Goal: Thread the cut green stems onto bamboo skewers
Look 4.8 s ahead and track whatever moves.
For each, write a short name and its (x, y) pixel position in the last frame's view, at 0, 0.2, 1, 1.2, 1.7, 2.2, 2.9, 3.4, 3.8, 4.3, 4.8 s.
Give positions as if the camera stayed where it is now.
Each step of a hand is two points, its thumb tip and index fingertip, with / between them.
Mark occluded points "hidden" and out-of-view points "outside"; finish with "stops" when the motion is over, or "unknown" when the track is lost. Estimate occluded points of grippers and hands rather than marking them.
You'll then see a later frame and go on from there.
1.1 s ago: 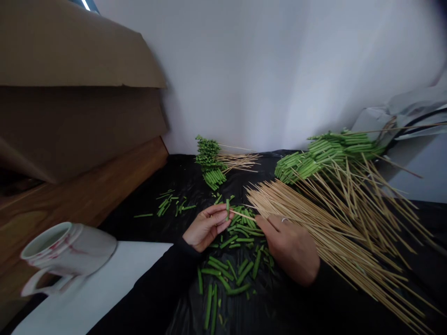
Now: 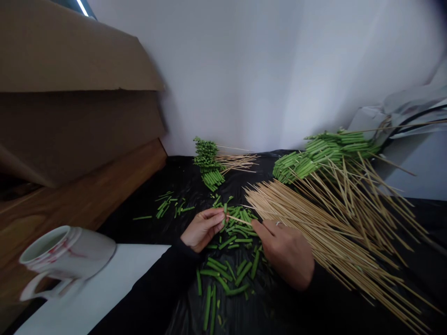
bamboo skewer: (248, 223) (248, 223) (249, 226) (249, 227) (249, 230) (250, 231) (246, 234) (254, 213) (262, 209) (264, 207) (252, 215)
cut green stem: (225, 213) (226, 213) (227, 215) (228, 215) (229, 217) (230, 220) (239, 230) (246, 210) (253, 205) (255, 202) (246, 212)
left hand: (227, 216)/(225, 211) (228, 217)/(226, 212) (230, 217)/(229, 218) (231, 218)/(229, 218) (232, 220)/(229, 219) (233, 220)/(232, 219) (244, 231)/(241, 230) (236, 218)/(237, 217) (241, 227)/(250, 223) (249, 218)/(250, 218) (221, 206)/(223, 204)
right hand: (262, 231)/(253, 225) (263, 230)/(253, 227) (263, 232)/(257, 238) (263, 235)/(257, 241) (262, 237)/(253, 235) (262, 239)/(256, 245) (257, 239)/(252, 246) (266, 222)/(261, 226) (272, 215)/(267, 216) (273, 213)/(269, 216) (264, 224)/(257, 220)

